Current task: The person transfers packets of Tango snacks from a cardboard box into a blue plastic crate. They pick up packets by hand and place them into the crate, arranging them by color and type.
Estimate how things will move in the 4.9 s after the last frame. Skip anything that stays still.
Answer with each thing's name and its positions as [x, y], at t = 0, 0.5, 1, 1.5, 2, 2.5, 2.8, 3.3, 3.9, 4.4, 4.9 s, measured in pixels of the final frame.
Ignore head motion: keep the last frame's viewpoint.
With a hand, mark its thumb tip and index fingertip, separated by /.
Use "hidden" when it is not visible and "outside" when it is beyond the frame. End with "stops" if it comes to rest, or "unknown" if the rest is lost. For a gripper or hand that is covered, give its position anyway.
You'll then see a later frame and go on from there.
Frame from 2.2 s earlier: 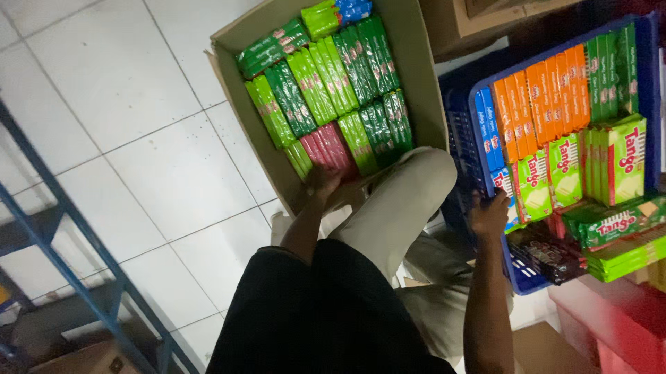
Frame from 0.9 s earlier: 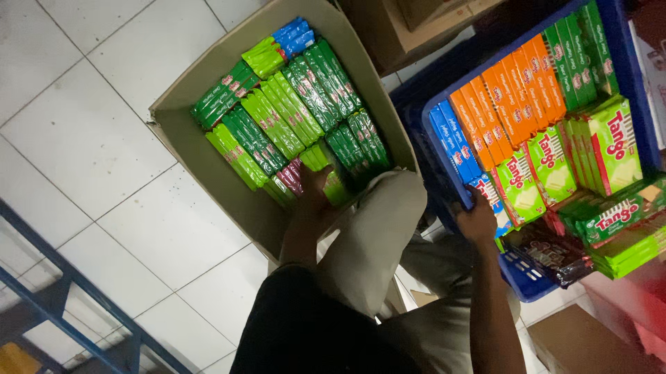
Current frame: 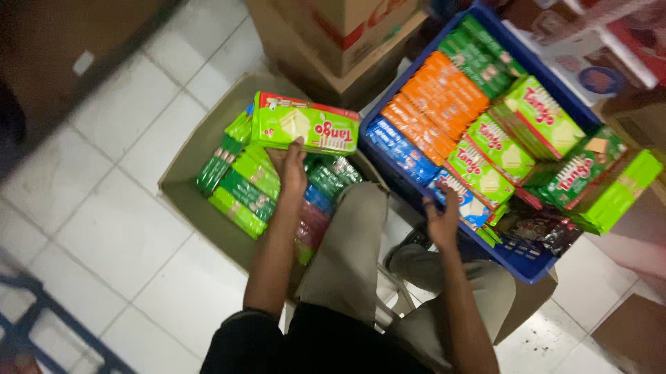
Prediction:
bunch of light green Tango packets: [305, 125] [459, 158] [493, 159] [433, 140] [405, 148] stops
left hand: [303, 140]/[276, 135] [435, 229]/[425, 169] [391, 117]/[370, 92] [371, 104]/[370, 106] [379, 97]/[373, 101] [372, 100]/[372, 103] [382, 97]/[391, 103] [327, 172]/[328, 171] [297, 224]/[293, 226] [331, 174]/[308, 182] [327, 180]/[305, 173]
right hand: [426, 203]/[437, 186] [487, 171]/[469, 152] [518, 151]/[524, 147] [419, 153]/[432, 119] [397, 170]/[409, 130] [401, 177]/[414, 136] [400, 170]/[413, 136] [432, 193]/[451, 180] [450, 203]/[455, 209] [452, 205]/[456, 210] [453, 207]/[456, 212]

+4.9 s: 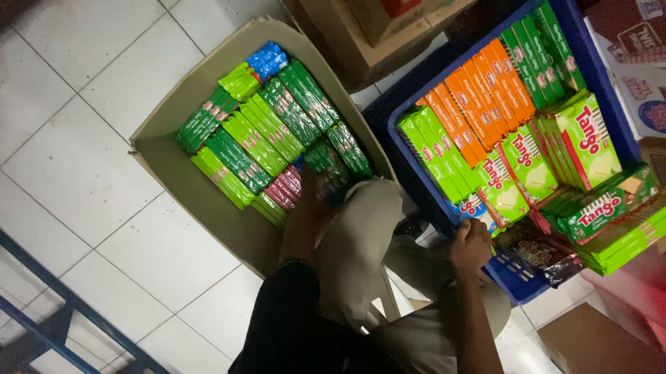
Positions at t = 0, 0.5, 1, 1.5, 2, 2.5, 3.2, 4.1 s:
bunch of dark green Tango packets: [327, 168] [323, 161] [314, 169] [302, 148] [449, 121] [518, 145] [473, 134] [477, 134]
left hand: [337, 165]/[312, 152] [340, 178]/[311, 168] [340, 175]/[304, 169] [315, 173]/[280, 150] [444, 143]/[428, 89] [429, 81]/[420, 90] [429, 99]/[424, 104] [423, 100]/[429, 108]
right hand: [467, 223]/[468, 227] [466, 219]/[466, 225] [466, 220]/[468, 225] [482, 223]/[483, 225] [472, 152]/[461, 134] [520, 179]/[555, 152] [460, 161]/[487, 124] [455, 154]/[467, 125]

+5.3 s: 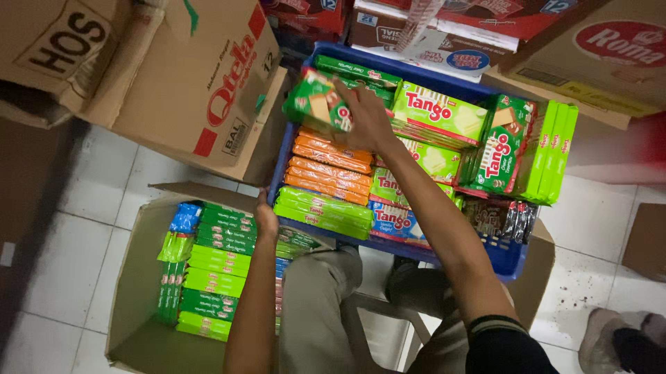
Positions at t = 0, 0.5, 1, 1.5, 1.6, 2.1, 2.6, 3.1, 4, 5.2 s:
bunch of light green Tango packets: [324, 213] [324, 213] [324, 213] [324, 213] [324, 213] [315, 201] [320, 197] [340, 135] [341, 127] [342, 127]
bunch of dark green Tango packets: [333, 106] [346, 81] [350, 86] stops
left hand: [271, 189]/[286, 190] [262, 193]/[278, 194] [260, 194]/[276, 192] [261, 196]/[272, 190] [267, 190]/[280, 190] [261, 190]/[282, 186] [264, 190]/[283, 187] [258, 193]/[279, 188] [257, 192]/[274, 190] [255, 192]/[269, 189]
right hand: [332, 140]/[334, 81] [336, 117]/[342, 50] [351, 111]/[337, 56] [315, 149]/[318, 99] [316, 227]/[314, 172] [326, 209]/[313, 184] [325, 227]/[319, 182] [339, 151]/[340, 112] [312, 154]/[308, 118] [398, 130]/[425, 104]

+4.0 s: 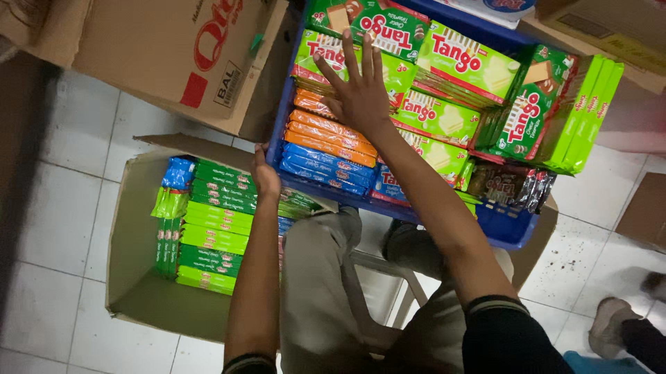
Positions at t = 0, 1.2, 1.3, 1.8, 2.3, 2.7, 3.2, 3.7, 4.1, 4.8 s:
left hand: [255, 145]/[274, 143] [253, 145]/[268, 142] [253, 146]/[274, 141] [251, 146]/[272, 141] [252, 150]/[271, 146] [252, 148]/[274, 148] [252, 148]/[273, 145] [272, 153]/[281, 151] [262, 291]/[260, 273] [295, 193]/[267, 215]
right hand: [318, 104]/[315, 60] [417, 79]/[455, 47] [419, 75]/[438, 39] [429, 67]/[445, 40] [423, 80]/[426, 28] [418, 72]/[433, 27] [425, 73]/[431, 30] [393, 226]/[401, 209] [401, 216]/[400, 203] [403, 214]/[415, 201]

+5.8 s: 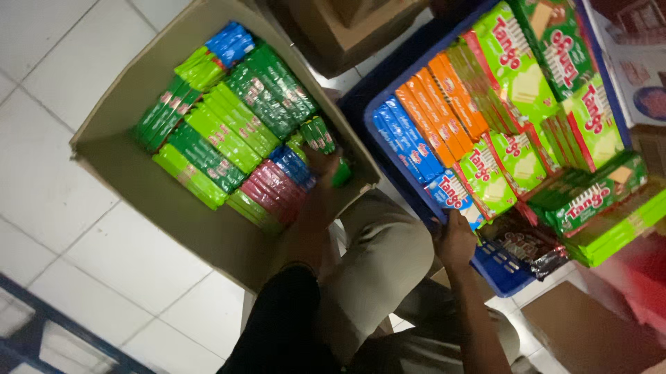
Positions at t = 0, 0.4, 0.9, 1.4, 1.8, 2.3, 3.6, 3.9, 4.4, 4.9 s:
bunch of dark green Tango packets: [327, 150] [322, 153] [300, 120] [455, 169] [497, 146] [486, 124] [547, 153] [556, 156] [548, 159] [546, 158]
left hand: [344, 143]/[302, 138] [335, 144]/[294, 137] [307, 136]/[270, 113] [453, 170]/[438, 121] [388, 109]/[381, 98] [385, 110]/[373, 94] stops
right hand: [434, 222]/[448, 220] [435, 227]/[445, 223] [439, 213]/[449, 203] [486, 182]/[470, 170] [496, 170]/[538, 136] [472, 158]/[526, 119] [573, 177]/[579, 139] [561, 212]/[618, 173] [518, 184]/[598, 155] [505, 151]/[576, 133]

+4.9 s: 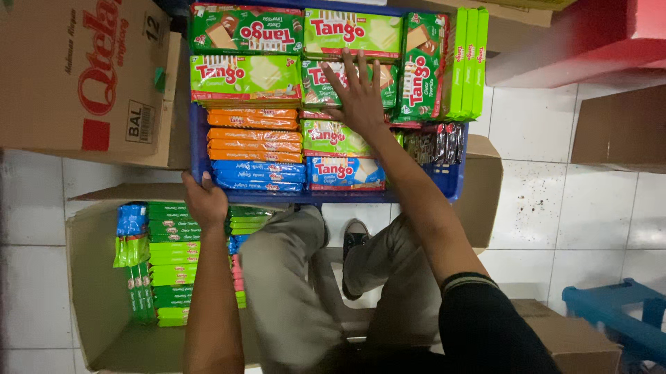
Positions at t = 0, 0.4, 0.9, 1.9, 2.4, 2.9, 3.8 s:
bunch of light green Tango packets: [177, 315] [177, 315] [177, 315] [177, 315] [177, 315] [183, 326] [208, 322]
left hand: [204, 176]/[190, 174] [207, 179]/[188, 175] [205, 180]/[194, 179] [197, 232]/[200, 216] [238, 311]/[223, 325] [224, 316]/[191, 333] [233, 314]/[213, 342]
right hand: [316, 114]/[320, 66] [308, 119]/[309, 65] [297, 121]/[309, 52] [323, 239]/[320, 197] [335, 230]/[311, 192] [331, 217]/[310, 188] [319, 203]/[314, 188]

